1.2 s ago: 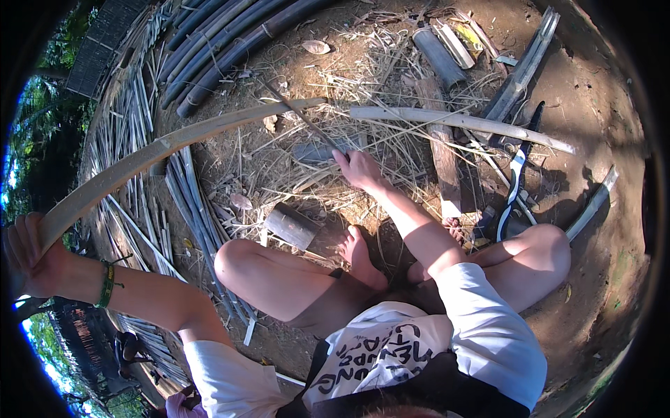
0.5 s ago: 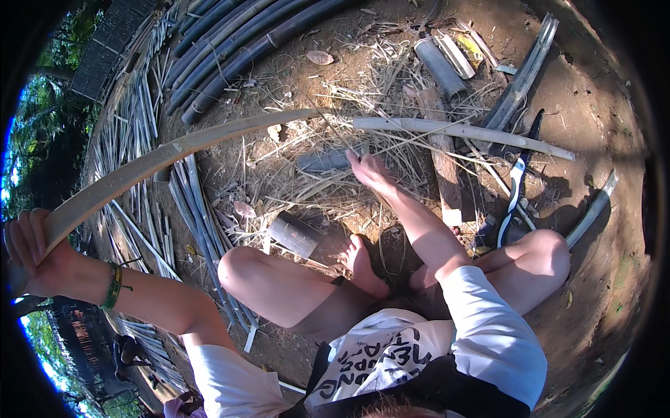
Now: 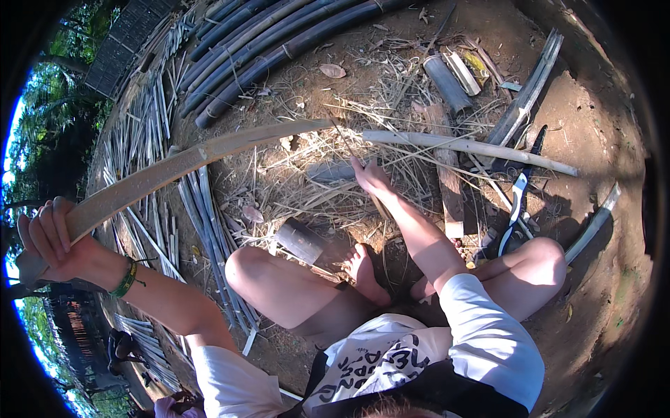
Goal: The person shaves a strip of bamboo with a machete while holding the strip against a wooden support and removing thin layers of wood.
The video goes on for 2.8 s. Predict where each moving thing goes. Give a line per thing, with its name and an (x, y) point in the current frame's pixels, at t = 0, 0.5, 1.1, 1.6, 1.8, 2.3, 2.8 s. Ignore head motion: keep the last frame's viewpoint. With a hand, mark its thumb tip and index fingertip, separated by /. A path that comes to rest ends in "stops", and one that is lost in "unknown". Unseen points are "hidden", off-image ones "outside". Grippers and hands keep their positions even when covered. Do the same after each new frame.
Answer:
long flat bamboo strip: (173, 167) (179, 161) (151, 195) (163, 233) (167, 250) (148, 233) (41, 208)
machete with wooden handle: (351, 154) (361, 164) (352, 149) (335, 96) (336, 115) (395, 76) (278, 59)
right hand: (355, 156)/(365, 182) (359, 168)/(368, 185) (354, 163)/(360, 187) (324, 127)/(330, 124) (325, 131)/(333, 137) (380, 101)/(390, 103) (279, 131)/(286, 83)

